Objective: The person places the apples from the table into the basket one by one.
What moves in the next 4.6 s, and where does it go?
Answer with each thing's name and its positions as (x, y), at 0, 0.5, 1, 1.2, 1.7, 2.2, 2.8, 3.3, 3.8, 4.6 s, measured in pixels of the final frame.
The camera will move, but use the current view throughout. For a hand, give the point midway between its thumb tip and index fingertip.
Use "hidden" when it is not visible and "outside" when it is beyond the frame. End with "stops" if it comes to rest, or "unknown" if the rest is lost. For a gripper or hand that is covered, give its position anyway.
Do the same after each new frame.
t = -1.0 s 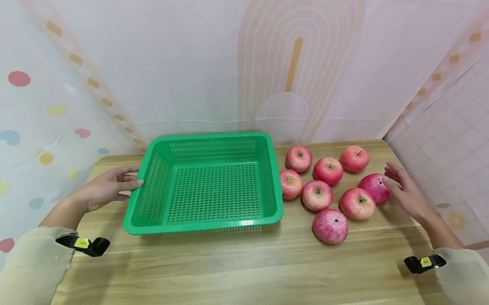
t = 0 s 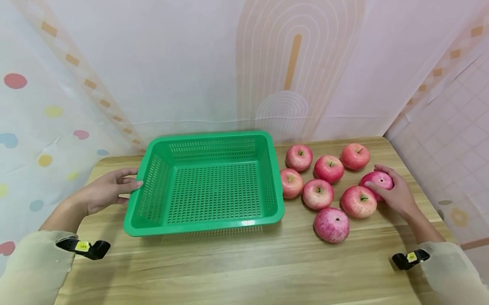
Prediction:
dark pink apple: (376, 186) (376, 185) (377, 184) (379, 181) (382, 174) (378, 165) (364, 155) (349, 149) (332, 144) (298, 138)
right hand: (358, 173) (358, 174) (359, 172) (361, 169) (363, 164) (360, 155) (344, 145) (328, 139) (310, 135) (275, 131)

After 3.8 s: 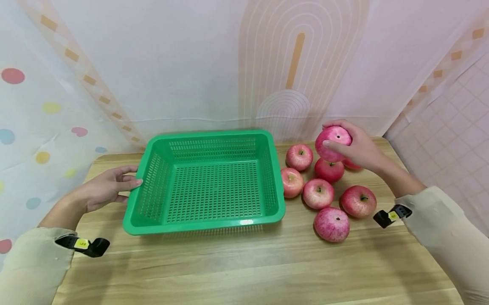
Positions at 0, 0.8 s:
dark pink apple: (333, 144) (299, 138)
right hand: (311, 134) (276, 130)

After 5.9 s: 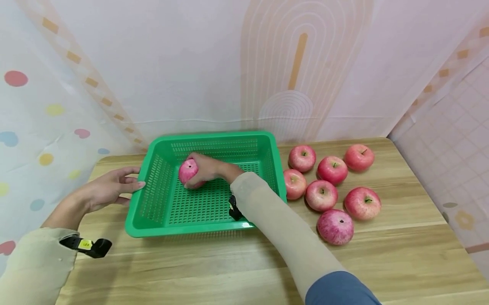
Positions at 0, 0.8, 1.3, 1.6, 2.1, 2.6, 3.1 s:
right hand: (175, 173) (169, 172) (172, 170) (171, 169) (168, 162) (169, 161) (175, 163)

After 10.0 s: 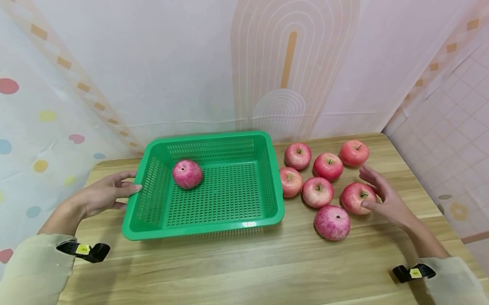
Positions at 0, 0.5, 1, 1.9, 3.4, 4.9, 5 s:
red-yellow apple with stem: (358, 199) (358, 199) (358, 198) (357, 198) (362, 191) (357, 177) (357, 175)
right hand: (347, 184) (341, 188) (338, 189) (336, 191) (340, 184) (334, 170) (333, 169)

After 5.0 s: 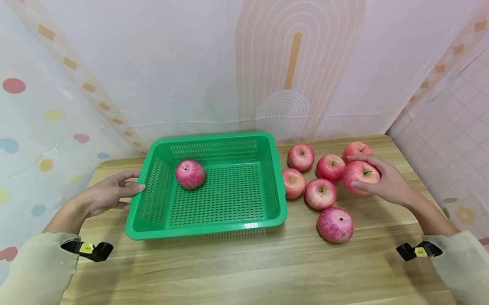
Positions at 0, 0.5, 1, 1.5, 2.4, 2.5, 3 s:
red-yellow apple with stem: (361, 177) (352, 173) (342, 166) (330, 160) (307, 152) (305, 151) (294, 145)
right hand: (336, 170) (328, 168) (317, 162) (305, 156) (283, 148) (280, 147) (269, 142)

